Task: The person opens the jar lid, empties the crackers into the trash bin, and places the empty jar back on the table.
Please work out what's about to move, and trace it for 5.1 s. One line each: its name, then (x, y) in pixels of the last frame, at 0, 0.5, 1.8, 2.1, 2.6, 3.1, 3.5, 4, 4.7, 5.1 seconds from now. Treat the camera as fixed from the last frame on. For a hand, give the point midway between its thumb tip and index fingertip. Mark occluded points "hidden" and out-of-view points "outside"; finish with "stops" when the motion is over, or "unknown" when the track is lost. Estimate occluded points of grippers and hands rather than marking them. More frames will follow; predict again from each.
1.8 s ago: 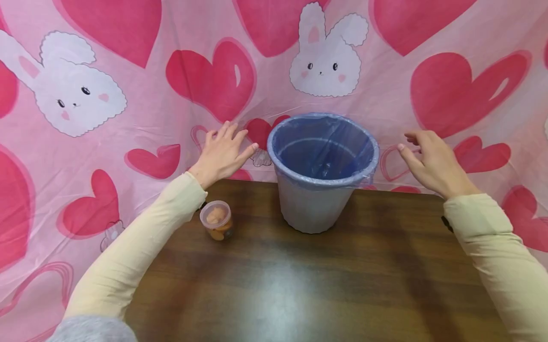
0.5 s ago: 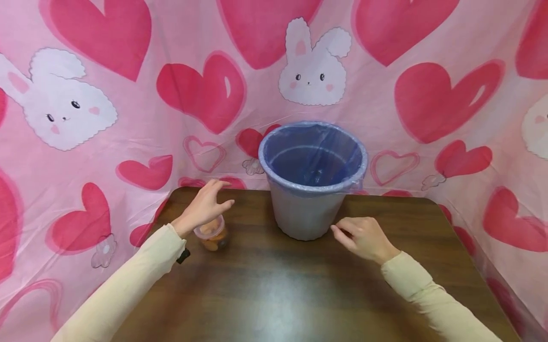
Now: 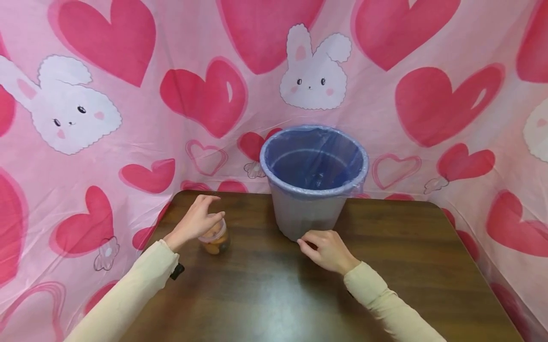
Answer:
clear lidded plastic jar of crackers: (214, 237) (214, 237) (214, 235) (215, 235) (216, 238) (218, 239) (217, 239) (219, 240) (225, 242) (230, 244)
left hand: (220, 207) (205, 215) (209, 224) (210, 225) (213, 228) (214, 229) (214, 229) (212, 227) (216, 229) (220, 231)
right hand: (300, 246) (278, 240) (232, 245) (229, 245) (227, 242) (224, 244) (224, 244) (226, 243) (233, 240) (237, 238)

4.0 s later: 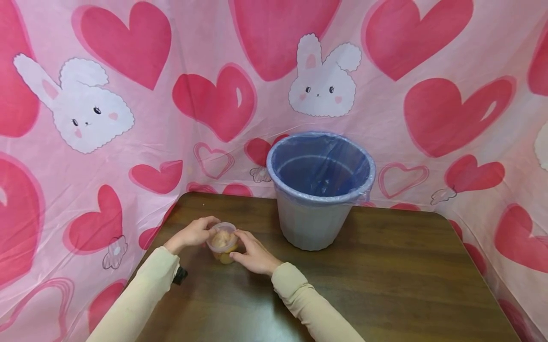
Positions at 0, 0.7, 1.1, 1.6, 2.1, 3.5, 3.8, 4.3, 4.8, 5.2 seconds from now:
clear lidded plastic jar of crackers: (224, 242) (230, 244) (235, 246) (239, 248) (245, 250) (253, 255) (255, 255) (257, 256) (263, 259) (268, 260)
left hand: (217, 228) (221, 231) (225, 233) (229, 238) (233, 240) (244, 246) (248, 245) (250, 247) (256, 251) (260, 252)
right hand: (230, 245) (237, 242) (242, 241) (246, 240) (250, 241) (259, 243) (261, 243) (262, 242) (267, 244) (271, 244)

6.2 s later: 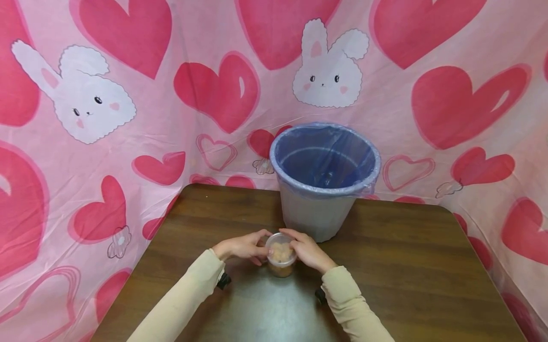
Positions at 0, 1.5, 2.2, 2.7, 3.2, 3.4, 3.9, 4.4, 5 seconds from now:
clear lidded plastic jar of crackers: (281, 254) (295, 260) (303, 262) stops
left hand: (273, 248) (290, 253) (298, 256) (300, 256) (301, 257) (301, 256) (301, 256) (301, 256) (306, 260)
right hand: (285, 240) (301, 247) (308, 249) (311, 251) (313, 252) (313, 252) (313, 251) (314, 255) (311, 266)

